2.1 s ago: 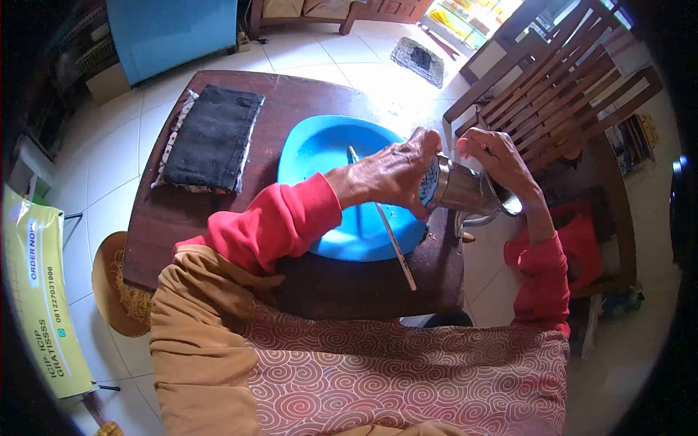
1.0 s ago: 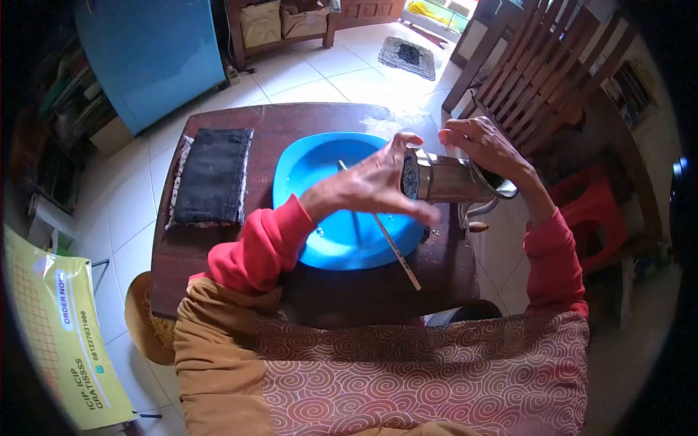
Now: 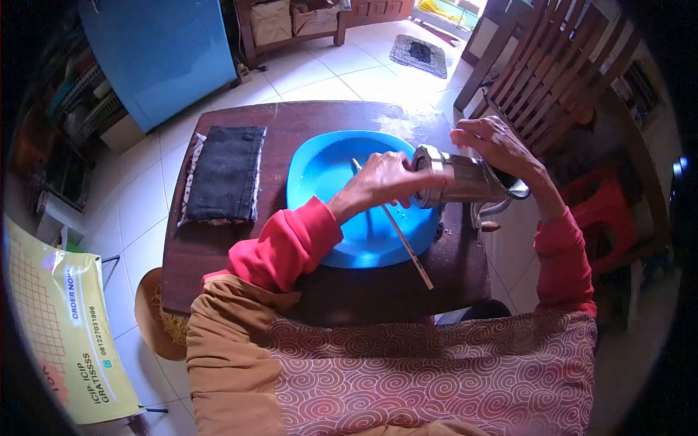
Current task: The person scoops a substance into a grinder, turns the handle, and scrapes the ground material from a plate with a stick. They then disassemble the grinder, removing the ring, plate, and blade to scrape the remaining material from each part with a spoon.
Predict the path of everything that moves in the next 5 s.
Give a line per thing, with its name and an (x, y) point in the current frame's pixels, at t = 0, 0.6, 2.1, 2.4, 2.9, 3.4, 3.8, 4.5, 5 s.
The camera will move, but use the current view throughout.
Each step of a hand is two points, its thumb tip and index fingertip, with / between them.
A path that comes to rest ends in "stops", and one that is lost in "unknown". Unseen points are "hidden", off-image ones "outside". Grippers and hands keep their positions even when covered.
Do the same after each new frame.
metal grinder locking ring: (425, 177) (420, 177) (338, 173) (348, 182) (350, 191) (351, 189) (347, 185) (345, 180) (346, 178)
wooden chopstick: (395, 226) (395, 226) (385, 223) (407, 232) (423, 232) (430, 234) (426, 213) (446, 221) (450, 221)
left hand: (445, 179)/(407, 175) (433, 193)/(414, 178) (329, 152)/(355, 153) (351, 198)/(357, 151) (356, 230)/(368, 158) (356, 236)/(364, 149) (356, 225)/(361, 147) (361, 225)/(344, 131) (353, 234)/(350, 128)
right hand: (455, 131)/(465, 142) (461, 142)/(455, 137) (422, 262)/(416, 240) (428, 245)/(422, 227) (421, 233)/(426, 235) (426, 240)/(429, 235) (429, 225)/(431, 222) (469, 231)/(466, 225) (469, 232)/(469, 222)

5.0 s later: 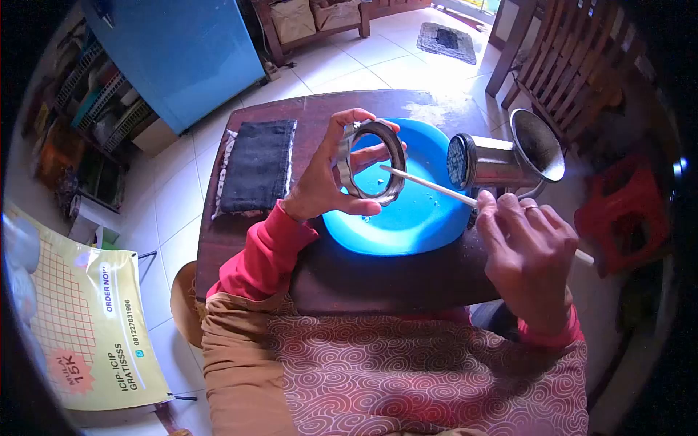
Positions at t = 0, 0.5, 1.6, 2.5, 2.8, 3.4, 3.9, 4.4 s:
metal grinder locking ring: (371, 162) (349, 142) (375, 183) (366, 172) (389, 171) (337, 146) (358, 171) (397, 151)
wooden chopstick: (478, 204) (477, 194) (445, 238) (459, 185) (441, 203) (466, 181) (426, 148) (469, 122)
left hand: (379, 218)/(373, 113) (307, 110)/(374, 124) (365, 150)/(406, 163) (342, 119)/(380, 136) (394, 189)/(387, 125) (325, 135)/(365, 116) (342, 171)/(390, 132) (403, 173)/(404, 182)
right hand: (497, 215)/(497, 204) (516, 225)/(507, 202) (459, 245)/(460, 234) (494, 221)/(493, 204) (473, 233)/(468, 222) (484, 231)/(483, 224) (404, 186)/(400, 191) (425, 165)/(427, 175)

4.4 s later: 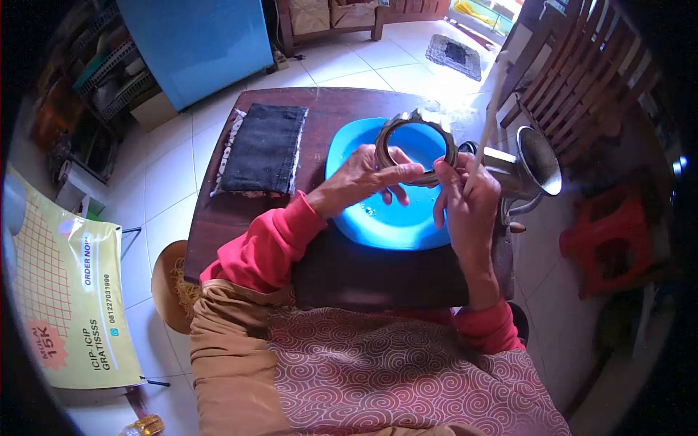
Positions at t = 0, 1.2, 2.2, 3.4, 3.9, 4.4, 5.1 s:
metal grinder locking ring: (416, 148) (399, 160) (563, 307) hidden hidden hidden hidden
wooden chopstick: (485, 131) (431, 160) (610, 301) hidden (530, 261) (519, 270) (539, 225)
perforated round grinder plate: (467, 152) (467, 152) (467, 152) (467, 152) (467, 152) (463, 166) (463, 167)
left hand: (420, 169)/(417, 179) (409, 170)/(389, 157) (389, 146)/(392, 151) (400, 150)/(393, 159) (460, 202)/(460, 136) (466, 197)/(465, 144) (463, 197)/(464, 141)
right hand: (441, 165)/(440, 175) (418, 171)/(423, 173) (586, 308)/(574, 312) (544, 317)/(537, 323) (537, 284)/(531, 294) (528, 282)/(527, 286) (532, 227)/(518, 230)

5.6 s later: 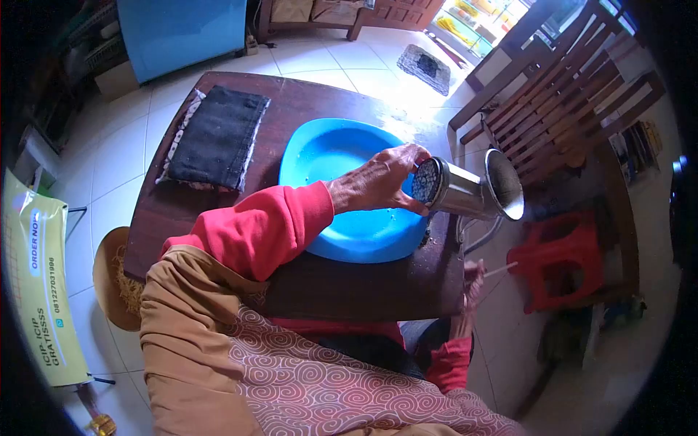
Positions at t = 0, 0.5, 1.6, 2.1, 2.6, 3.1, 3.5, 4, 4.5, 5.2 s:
wooden chopstick: (493, 271) (574, 273) (434, 294) (383, 267) stops
perforated round grinder plate: (425, 182) (413, 186) (362, 149) (343, 137) (348, 145) (363, 156) (364, 162) (361, 179) stops
grinder crank handle with wooden knob: (482, 240) (543, 235) (546, 170) stops
large metal spoon: (448, 351) (448, 351) (448, 351) (448, 351) (447, 353) (487, 365) (503, 279) (442, 194) (453, 201) (447, 203)
left hand: (424, 213)/(432, 156) (414, 216)/(416, 166) (358, 140)/(370, 135) (335, 121)/(352, 125) (338, 126)/(358, 138) (357, 136)/(373, 145) (357, 157)/(376, 145) (365, 179)/(378, 153) (365, 184)/(380, 156) (365, 180)/(374, 153)
right hand: (485, 263)/(477, 268) (589, 260)/(583, 249) (437, 299)/(448, 292) (456, 299)/(466, 293) (424, 350)/(424, 345) (482, 371)/(483, 366) (495, 288)/(497, 272) (450, 197)/(436, 167) (459, 205)/(448, 175) (457, 202)/(443, 173)

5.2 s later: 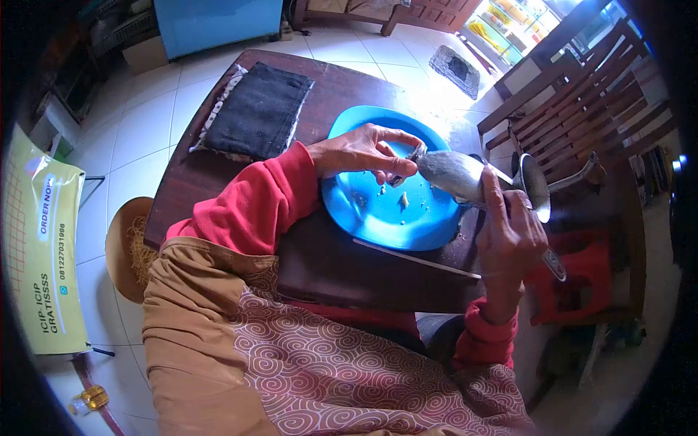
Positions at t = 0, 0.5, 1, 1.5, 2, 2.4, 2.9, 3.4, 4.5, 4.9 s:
perforated round grinder plate: (407, 165) (411, 156) (409, 151) (406, 147) (408, 145) (406, 149) (403, 143) (404, 146) (397, 145) (397, 149)
large metal spoon: (491, 196) (482, 187) (476, 188) (464, 204) (486, 192) (473, 182) (464, 207) (470, 184) (472, 182) (463, 197)
left hand: (415, 167)/(419, 144) (413, 147)/(423, 139) (409, 141)/(420, 134) (410, 137)/(414, 133) (412, 135)/(415, 132) (410, 134)/(418, 136) (412, 132)/(415, 132) (407, 128)/(413, 142) stops
right hand: (497, 198)/(489, 168) (485, 203)/(486, 166) (477, 203)/(478, 167) (467, 212)/(462, 180) (486, 202)/(488, 170) (474, 193)/(475, 160) (463, 216)/(460, 185) (470, 196)/(473, 163) (473, 194)/(475, 163) (464, 208)/(463, 179)

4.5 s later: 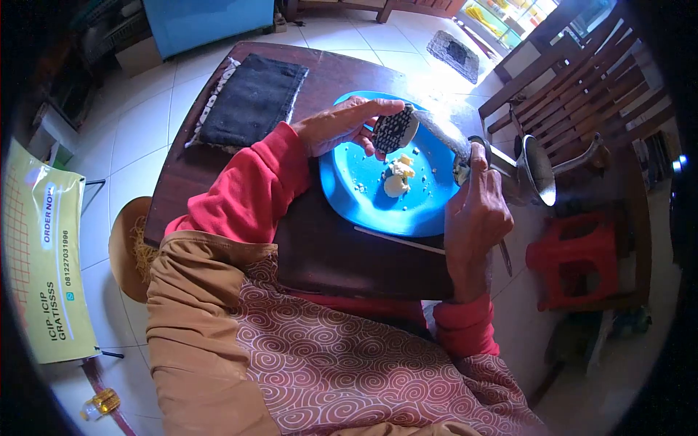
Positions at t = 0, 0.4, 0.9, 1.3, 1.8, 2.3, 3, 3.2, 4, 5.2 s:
large metal spoon: (474, 163) (465, 179) (473, 166) (468, 185) (479, 163) (478, 173) (485, 189) (476, 189) (474, 149) (467, 167)
left hand: (400, 105)/(404, 127) (399, 107)/(409, 124) (400, 105)/(409, 124) (393, 95)/(400, 120) (399, 96)/(408, 128) (399, 101)/(398, 133) (404, 107)/(407, 113) (396, 97)/(409, 109) (391, 87)/(407, 115) (387, 88)/(411, 116)
right hand: (476, 176)/(477, 144) (467, 192)/(465, 161) (475, 183)/(475, 149) (472, 203)/(466, 168) (482, 168)/(476, 134) (480, 187)/(478, 152) (490, 204)/(490, 177) (482, 204)/(480, 175) (480, 167)/(480, 130) (469, 187)/(470, 157)

